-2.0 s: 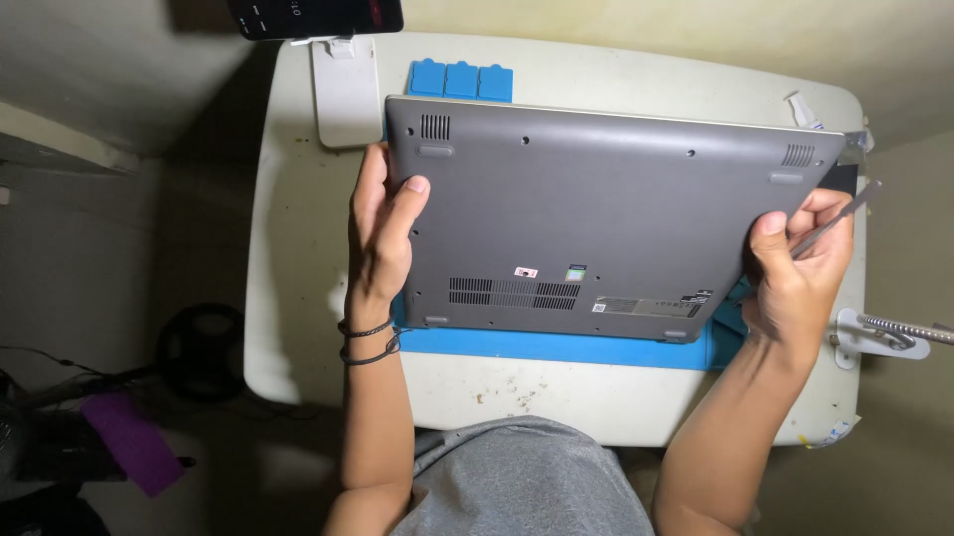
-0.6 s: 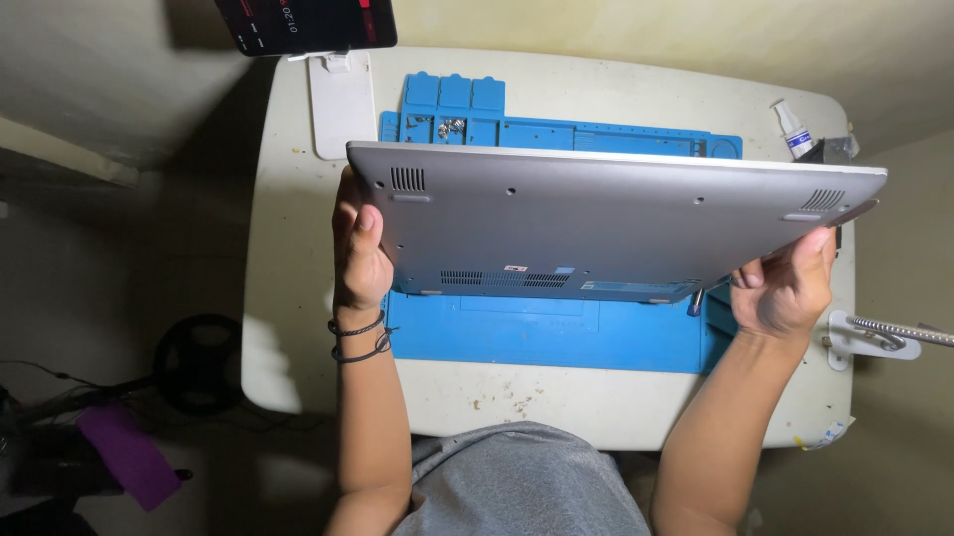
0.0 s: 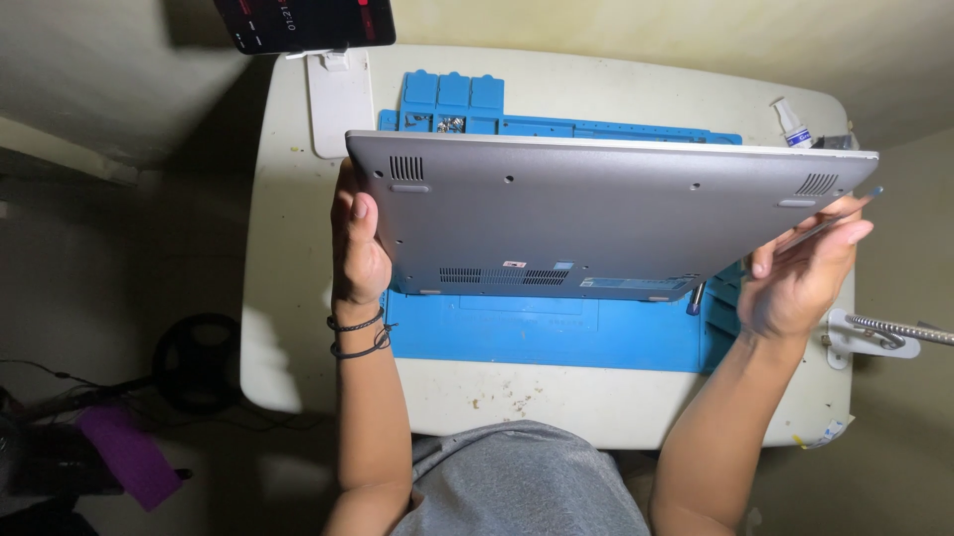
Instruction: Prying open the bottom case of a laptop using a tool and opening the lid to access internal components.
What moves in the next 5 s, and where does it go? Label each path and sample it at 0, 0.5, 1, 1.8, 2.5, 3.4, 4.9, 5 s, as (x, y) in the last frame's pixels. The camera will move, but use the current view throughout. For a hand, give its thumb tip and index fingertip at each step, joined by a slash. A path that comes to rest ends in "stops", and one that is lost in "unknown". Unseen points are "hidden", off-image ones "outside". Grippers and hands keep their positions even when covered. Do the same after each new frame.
gray Lenovo laptop: (574, 220) (574, 217) (564, 211) (544, 243) (555, 279) (571, 276) (588, 245) (586, 242)
thin metal pry tool: (823, 226) (825, 228) (796, 196) (741, 184) (743, 194) (750, 198) (795, 206) (786, 210)
left hand: (361, 196)/(375, 142) (368, 192)/(391, 158) (372, 162)/(394, 135) (385, 169)/(390, 110) (385, 204)/(364, 135) (333, 208)/(352, 235) (323, 252)/(378, 213) (323, 250)/(379, 211)
right hand: (866, 233)/(822, 210) (782, 222)/(801, 212) (770, 180)/(792, 129) (707, 179)/(716, 155) (699, 218)/(681, 189) (715, 208)/(672, 204) (775, 201)/(740, 210) (815, 211)/(772, 218)

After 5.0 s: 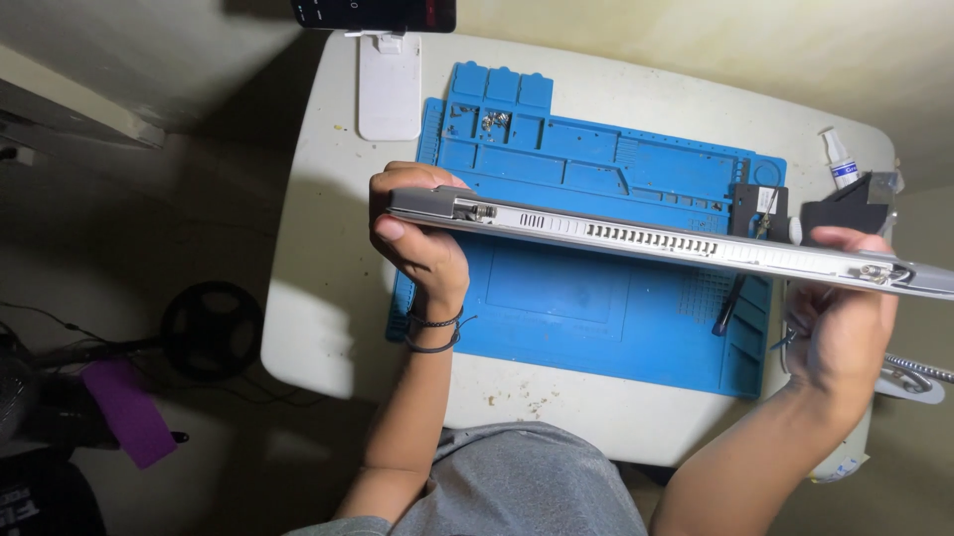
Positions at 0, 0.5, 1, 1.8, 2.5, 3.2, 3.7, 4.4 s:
gray Lenovo laptop: (634, 247) (633, 240) (638, 231) (620, 234) (621, 222) (618, 225) (621, 223) (629, 214)
thin metal pry tool: (836, 237) (782, 253) (712, 274) (606, 235) (627, 196) (587, 235) (650, 208) (639, 167)
left hand: (381, 226)/(432, 194) (383, 221)/(430, 177) (405, 211)/(390, 168) (410, 212)/(381, 182) (415, 194)/(387, 177) (421, 200)/(398, 187) (418, 198)/(393, 176) (417, 189)/(399, 190)
right hand: (867, 241)/(819, 244) (885, 330)/(902, 314) (730, 273)/(718, 273) (596, 201)/(498, 208) (580, 174)/(494, 191) (594, 270)/(489, 212) (617, 212)/(491, 188) (550, 158)/(501, 185)

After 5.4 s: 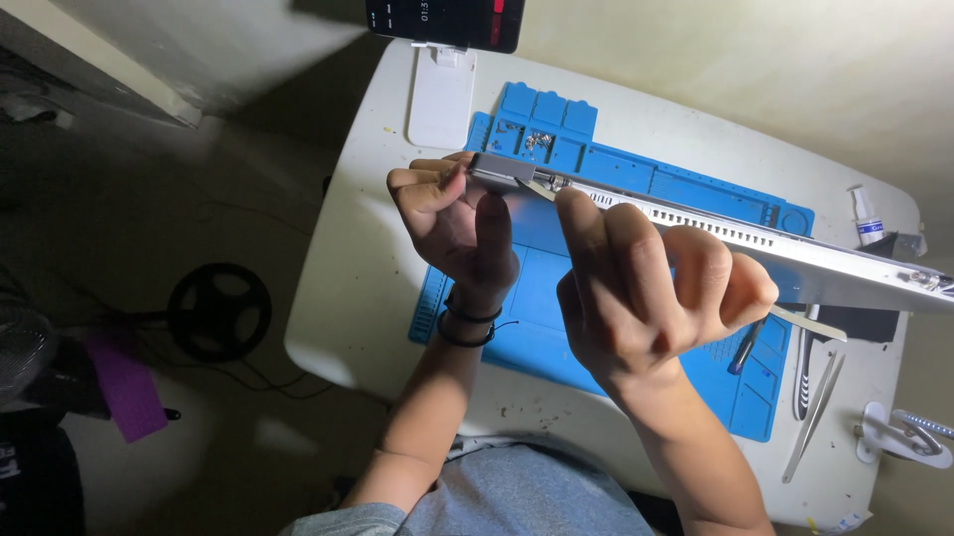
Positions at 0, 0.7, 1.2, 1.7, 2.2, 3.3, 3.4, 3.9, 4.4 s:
gray Lenovo laptop: (686, 231) (695, 232) (688, 241) (687, 233) (689, 236) (681, 250) (678, 251) (680, 257) (688, 273)
thin metal pry tool: (678, 261) (684, 235) (710, 207) (668, 233) (673, 221) (685, 269) (692, 247) (717, 213) (722, 218)
left hand: (489, 196)/(469, 186) (495, 197)/(465, 171) (499, 203)/(465, 180) (502, 197)/(470, 168) (495, 208)/(464, 175) (483, 204)/(457, 194) (485, 208)/(462, 188) (487, 214)/(466, 209) (499, 216)/(467, 216)
right hand: (650, 283)/(570, 199) (604, 165)/(573, 218) (648, 199)/(555, 194) (636, 219)/(551, 206) (642, 227)/(533, 178) (656, 261)/(566, 232) (658, 248)/(571, 245) (678, 255)/(585, 234) (683, 232)/(589, 249)

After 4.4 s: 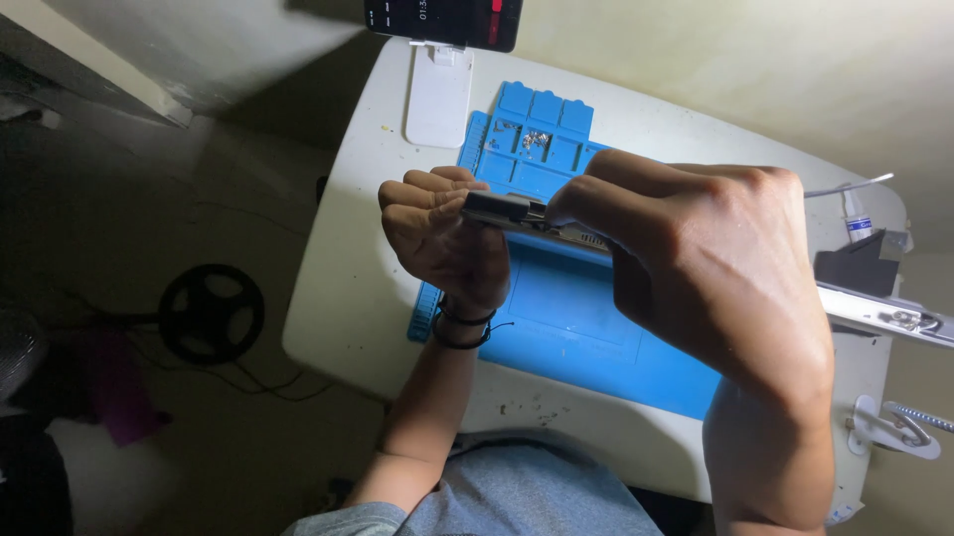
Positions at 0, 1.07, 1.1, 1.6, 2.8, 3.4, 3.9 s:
gray Lenovo laptop: (683, 261) (685, 264) (687, 264) (681, 261) (699, 239) (714, 241) (723, 248)
thin metal pry tool: (715, 205) (795, 238) (797, 241) (820, 288) (784, 200) (909, 250) (891, 243)
left hand: (497, 207)/(465, 207) (497, 223)/(451, 209) (498, 223)/(451, 208) (512, 234)/(485, 215) (615, 233)/(586, 214) (705, 279)/(674, 222) (696, 273)/(667, 237)
right hand: (677, 220)/(586, 238) (724, 203)/(663, 242) (738, 206)/(673, 247) (812, 267)/(681, 261) (707, 197)/(668, 214) (796, 204)/(743, 232) (828, 221)/(739, 232)

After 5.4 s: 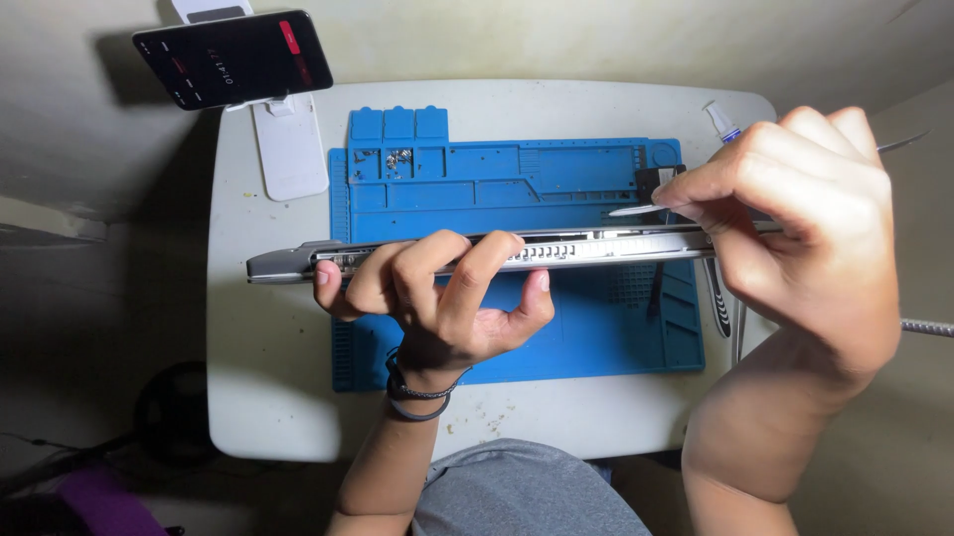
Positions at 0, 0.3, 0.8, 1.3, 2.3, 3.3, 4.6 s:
gray Lenovo laptop: (544, 250) (544, 252) (533, 261) (532, 266) (499, 236) (512, 229) (504, 260)
thin metal pry tool: (753, 182) (749, 207) (797, 219) (810, 242) (741, 234) (747, 176) (649, 177)
left hand: (538, 270)/(511, 243) (534, 271)/(509, 246) (567, 284)/(507, 263) (643, 282)/(635, 260) (344, 270)/(239, 229) (338, 191)/(346, 197) (375, 216)/(343, 179)
right hand: (713, 190)/(668, 209) (712, 182)/(706, 213) (816, 226)/(790, 217) (812, 245)/(785, 240) (789, 246)/(724, 219) (715, 159)/(700, 165) (643, 178)/(641, 183)

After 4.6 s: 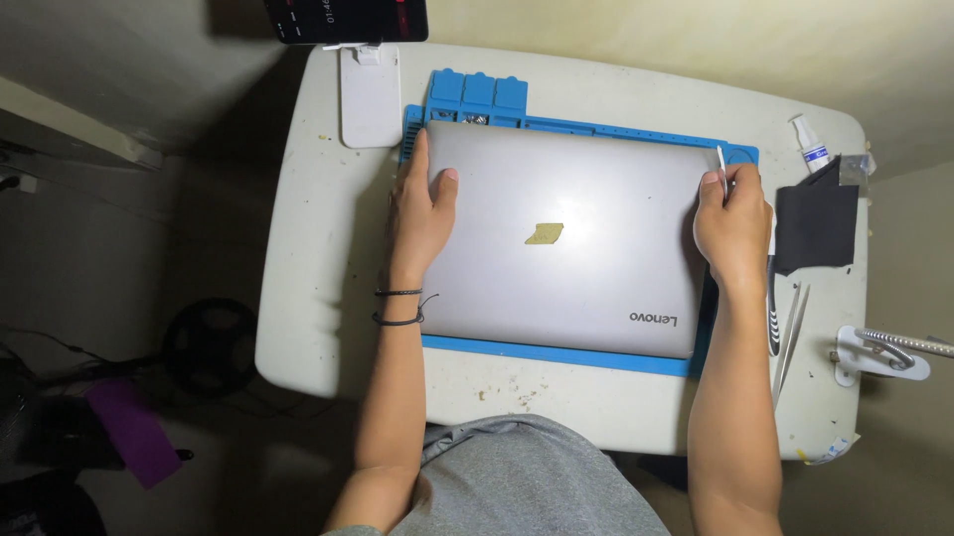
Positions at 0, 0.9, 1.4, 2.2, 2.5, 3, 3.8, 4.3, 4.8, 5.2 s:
gray Lenovo laptop: (563, 238) (564, 241) (562, 238) (555, 242) (555, 240) (556, 243) (562, 231) (573, 225) (577, 215) (564, 210)
thin metal pry tool: (724, 179) (713, 182) (737, 205) (549, 298) (552, 312) (565, 338) (622, 354) (609, 338) (602, 317) (613, 223)
left hand: (447, 173)/(420, 133) (452, 177)/(425, 144) (446, 185)/(422, 154) (405, 217)/(421, 204) (406, 242)/(418, 209) (410, 253)/(413, 205) (414, 211)/(416, 186) (448, 219)/(425, 182) (490, 227)/(458, 200) (498, 232)/(459, 183)
right hand: (718, 178)/(714, 184) (711, 184)/(714, 186) (718, 214)/(711, 205) (491, 352)/(490, 283) (496, 342)/(480, 306) (502, 347)/(521, 350) (540, 331)/(542, 335) (574, 298)/(578, 316) (566, 255)/(578, 270) (618, 184)/(592, 129)

